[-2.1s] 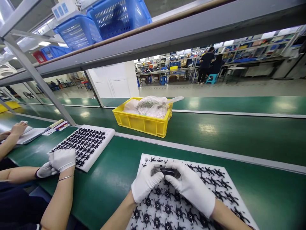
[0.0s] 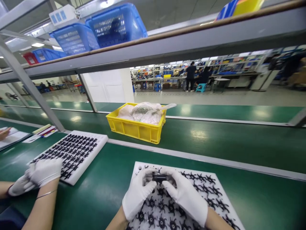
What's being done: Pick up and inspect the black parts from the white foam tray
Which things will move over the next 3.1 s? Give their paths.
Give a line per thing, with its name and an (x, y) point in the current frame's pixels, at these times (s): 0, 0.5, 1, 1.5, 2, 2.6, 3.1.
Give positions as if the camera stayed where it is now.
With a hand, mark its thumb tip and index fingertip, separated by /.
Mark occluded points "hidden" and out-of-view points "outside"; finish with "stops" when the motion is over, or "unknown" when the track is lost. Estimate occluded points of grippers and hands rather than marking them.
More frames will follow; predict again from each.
black star-shaped plastic part: (160, 178) (159, 179) (160, 179) (160, 178) (159, 179) (149, 187) hidden
left hand: (155, 180)/(156, 171) (157, 181)/(156, 170) (159, 182)/(157, 171) (158, 181)/(157, 170) (155, 179)/(156, 170) (149, 191)/(154, 181) (156, 199)/(165, 192)
right hand: (165, 180)/(160, 172) (166, 183)/(161, 175) (166, 182)/(161, 174) (166, 182)/(161, 173) (168, 175)/(163, 171) (173, 169)/(169, 165) (211, 222)/(200, 209)

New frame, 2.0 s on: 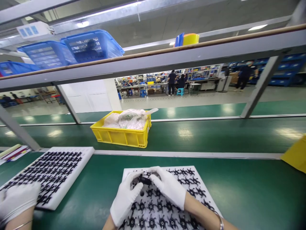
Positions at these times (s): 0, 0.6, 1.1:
black star-shaped plastic part: (145, 180) (137, 191) hidden
left hand: (141, 181)/(142, 172) (137, 195)/(141, 184) (144, 201)/(152, 192)
right hand: (153, 175)/(149, 172) (156, 168)/(153, 165) (185, 206)/(178, 197)

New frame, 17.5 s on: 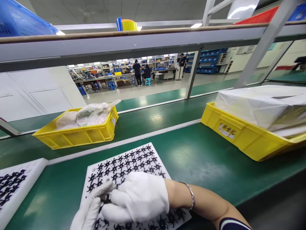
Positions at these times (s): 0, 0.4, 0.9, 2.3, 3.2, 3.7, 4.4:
black star-shaped plastic part: (106, 200) (109, 197) (113, 188) (96, 163) (99, 166) stops
right hand: (115, 214)/(107, 209) (117, 198)/(108, 192) (121, 184)/(110, 180) (100, 167)/(92, 161) (102, 156)/(106, 162) (102, 158)/(105, 164) (106, 169)/(111, 171)

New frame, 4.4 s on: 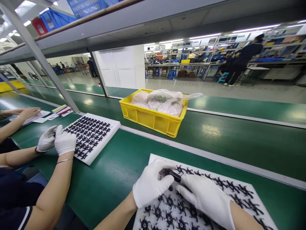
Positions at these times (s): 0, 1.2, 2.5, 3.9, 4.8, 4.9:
left hand: (171, 178)/(177, 168) (184, 206)/(184, 183) outside/(191, 192) (186, 193)/(184, 193) (190, 201)/(185, 191) (190, 203)/(184, 191)
right hand: (179, 184)/(183, 190) (186, 172)/(187, 177) (193, 191)/(186, 169) (199, 193)/(189, 172) stops

